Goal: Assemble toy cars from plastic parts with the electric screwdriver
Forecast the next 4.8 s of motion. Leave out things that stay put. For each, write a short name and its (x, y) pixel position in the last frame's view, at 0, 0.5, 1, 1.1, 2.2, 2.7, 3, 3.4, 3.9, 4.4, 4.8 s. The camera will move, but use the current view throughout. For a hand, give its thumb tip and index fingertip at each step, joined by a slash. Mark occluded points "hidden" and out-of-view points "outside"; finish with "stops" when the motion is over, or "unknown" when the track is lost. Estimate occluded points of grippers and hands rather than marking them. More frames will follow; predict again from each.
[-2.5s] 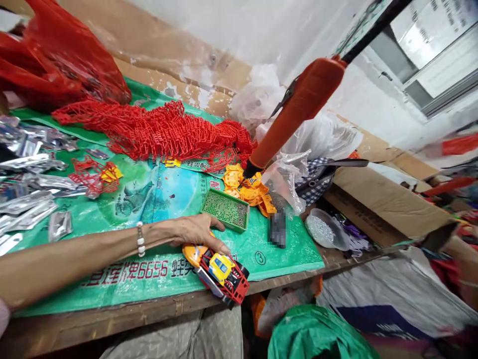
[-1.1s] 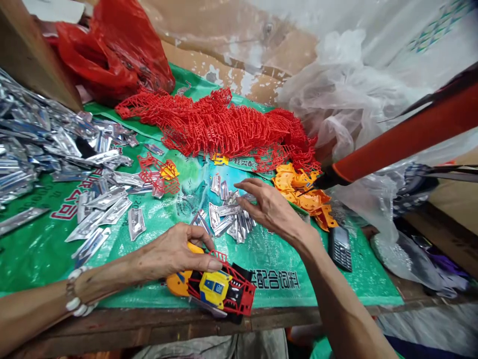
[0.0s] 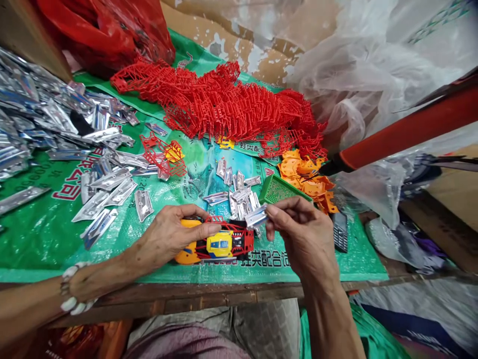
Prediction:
orange and red toy car: (214, 242) (218, 240) (217, 238) (217, 238) (221, 241) (225, 243) (227, 240) (226, 244) (229, 242) (260, 248) (273, 249)
silver side panel: (256, 215) (241, 236) (247, 229) (249, 229) (236, 239) (233, 245) (234, 244) (231, 241) (236, 242) (263, 246) (274, 245)
left hand: (224, 225)/(212, 228) (228, 218)/(217, 225) (226, 216)/(217, 225) (227, 216)/(218, 225) (235, 252)/(228, 218) (231, 256)/(237, 239) (227, 254)/(235, 242) (231, 256)/(235, 232) (240, 257)/(232, 240) (261, 246)/(264, 247) (265, 245)/(278, 244)
right hand: (263, 207)/(269, 214) (248, 232)/(253, 238) (258, 227)/(261, 231) (260, 227)/(265, 231) (248, 237)/(250, 242) (243, 247)/(244, 255) (243, 255)/(241, 246) (242, 247)/(238, 240) (243, 245)/(247, 244) (274, 251)/(277, 238) (399, 172)/(438, 155)

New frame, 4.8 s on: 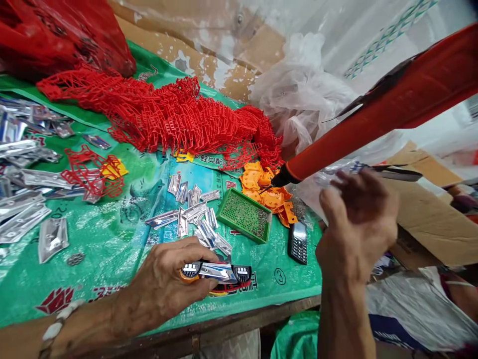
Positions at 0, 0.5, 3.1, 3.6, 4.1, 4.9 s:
orange and red toy car: (217, 276) (222, 263) (226, 266) stops
silver side panel: (217, 271) (223, 259) (228, 264) stops
red electric screwdriver: (385, 112) (379, 130) hidden hidden hidden (308, 177)
left hand: (209, 272)/(221, 269) (217, 259)/(225, 257) (223, 267)/(226, 258) (224, 266)/(228, 259) (223, 264)/(226, 260) (224, 261)/(227, 257)
right hand: (320, 188)/(350, 171) (328, 131)/(329, 127) unknown

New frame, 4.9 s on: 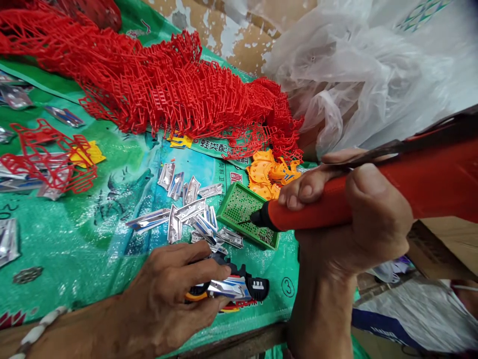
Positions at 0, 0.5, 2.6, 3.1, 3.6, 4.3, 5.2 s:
orange and red toy car: (227, 289) (227, 289) (230, 285) (229, 288) (230, 286) (196, 315) outside
silver side panel: (229, 288) (229, 288) (231, 285) (231, 286) (230, 284) (210, 286) hidden
red electric screwdriver: (381, 187) (391, 181) hidden hidden hidden outside outside
left hand: (222, 283)/(227, 276) (218, 283)/(225, 272) (222, 286)/(228, 275) (226, 290)/(228, 276) (224, 287)/(227, 274) (198, 293)/(202, 278) outside/(24, 295)
right hand: (348, 163)/(329, 159) (360, 159)/(339, 162) unknown

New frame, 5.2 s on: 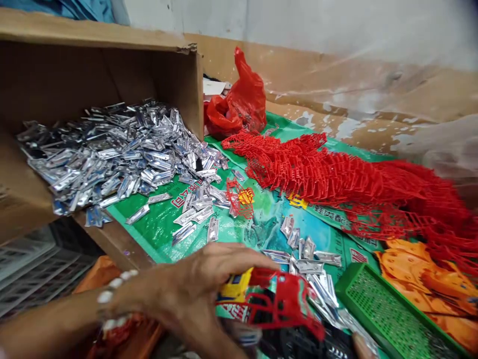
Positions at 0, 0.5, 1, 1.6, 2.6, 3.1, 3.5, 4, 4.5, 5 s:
black toy car chassis: hidden hidden (287, 328) (291, 329) (295, 332) (295, 326) (295, 317) (288, 317) (290, 321) (299, 328)
red plastic roll cage: (239, 198) (239, 198) (277, 252) (285, 321) (296, 324) (292, 318) (294, 309) (288, 311) (290, 315) (301, 326)
left hand: (265, 352)/(276, 264) (209, 223)/(216, 219) (272, 266)/(270, 265) unknown

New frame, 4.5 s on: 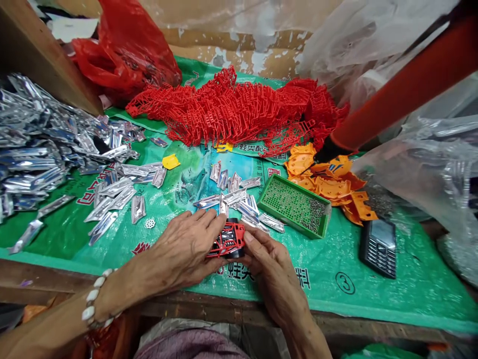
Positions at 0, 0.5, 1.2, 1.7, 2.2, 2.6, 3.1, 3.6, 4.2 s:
black toy car chassis: (221, 243) (223, 245) (228, 248) (230, 252) (216, 248) (218, 249) (213, 252) (218, 254) (212, 253)
red plastic roll cage: (220, 239) (221, 243) (228, 245) (231, 247) (215, 246) (218, 246) (210, 249) (215, 250) (208, 251)
yellow roof piece with blue sticker: (224, 147) (224, 147) (224, 147) (221, 149) (226, 158) (235, 182) (218, 240) (221, 251) (216, 248)
left hand: (226, 255)/(225, 221) (219, 254)/(228, 222) (227, 254)/(236, 221) (233, 249)/(239, 219) (221, 256)/(220, 233) (213, 255)/(216, 227) (216, 254)/(221, 217) (221, 261)/(230, 246) (215, 257)/(219, 227)
right hand: (243, 230)/(235, 222) (238, 241)/(232, 226) (245, 197)/(236, 192) (217, 158)/(221, 151) (221, 160)/(223, 152) (230, 183)/(232, 178) (226, 240)/(229, 249) (228, 264)/(229, 258) (223, 262)/(218, 250)

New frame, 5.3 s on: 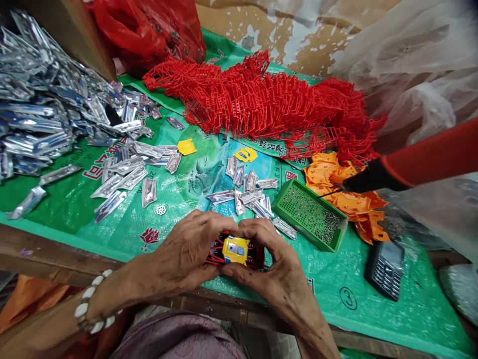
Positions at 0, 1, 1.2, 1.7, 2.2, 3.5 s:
black toy car chassis: (235, 254) (236, 254) (237, 253) (234, 257) (271, 268) (273, 261)
red plastic roll cage: (232, 250) (232, 251) (235, 250) (233, 253) (271, 265) (272, 258)
yellow roof piece with blue sticker: (235, 250) (235, 249) (235, 249) (233, 248) (274, 263) (273, 257)
left hand: (223, 255)/(238, 234) (227, 263)/(240, 236) (229, 260)/(240, 257) (228, 259)/(241, 256) (264, 270)/(277, 270) (266, 265)/(281, 263)
right hand: (222, 263)/(231, 242) (223, 261)/(233, 242) (224, 259)/(234, 235) (266, 259)/(272, 234) outside unknown

